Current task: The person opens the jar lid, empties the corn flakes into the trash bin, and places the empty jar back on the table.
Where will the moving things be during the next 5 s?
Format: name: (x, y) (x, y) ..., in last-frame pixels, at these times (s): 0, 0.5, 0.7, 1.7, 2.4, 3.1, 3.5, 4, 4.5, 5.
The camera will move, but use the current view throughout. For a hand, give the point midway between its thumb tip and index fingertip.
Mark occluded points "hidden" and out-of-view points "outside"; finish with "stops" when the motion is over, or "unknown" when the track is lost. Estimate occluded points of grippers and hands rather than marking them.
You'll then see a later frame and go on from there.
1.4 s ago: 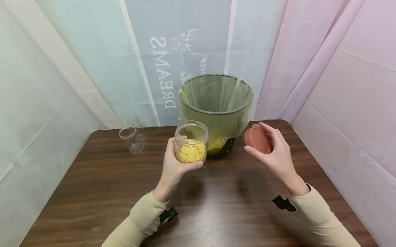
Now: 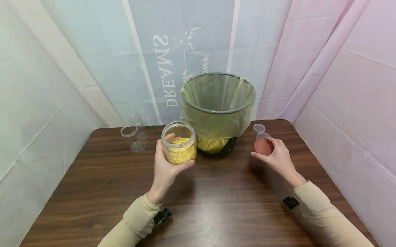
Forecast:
large clear plastic jar: (179, 143) (178, 144) (178, 144) (177, 143) (178, 142) (177, 142) (177, 142) (180, 137) (180, 128) (181, 122)
reddish-brown jar lid: (264, 147) (265, 148) (266, 149) (269, 150) (269, 150) (269, 150) (269, 150) (272, 152) stops
left hand: (185, 149) (184, 149) (184, 149) (183, 149) (183, 148) (184, 148) (184, 148) (185, 144) (186, 134) (187, 127)
right hand: (264, 146) (267, 147) (270, 148) (272, 149) (272, 149) (271, 150) (271, 151) (274, 137) (274, 116) (265, 97)

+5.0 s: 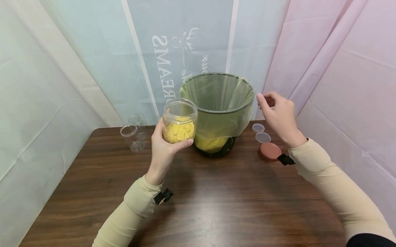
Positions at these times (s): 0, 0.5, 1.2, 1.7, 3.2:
large clear plastic jar: (179, 121) (179, 114) (178, 103) (178, 93) (188, 76)
left hand: (185, 126) (181, 119) (178, 110) (179, 99) (183, 78)
right hand: (263, 97) (255, 91) stops

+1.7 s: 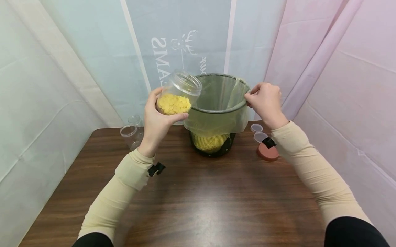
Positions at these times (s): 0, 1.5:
large clear plastic jar: (178, 95) (188, 78)
left hand: (179, 101) (183, 80)

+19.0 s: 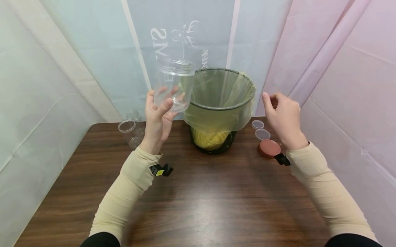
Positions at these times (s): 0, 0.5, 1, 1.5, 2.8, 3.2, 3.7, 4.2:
large clear plastic jar: (174, 85) (169, 96) (170, 104) (170, 111) (164, 129) (160, 134) (153, 140) (145, 143)
left hand: (168, 92) (173, 96) (174, 106) (175, 113) (168, 131) (163, 137) (156, 143) (148, 146)
right hand: (271, 96) (271, 106) (268, 117) (262, 129) (255, 144) (257, 145) (262, 146) (267, 148)

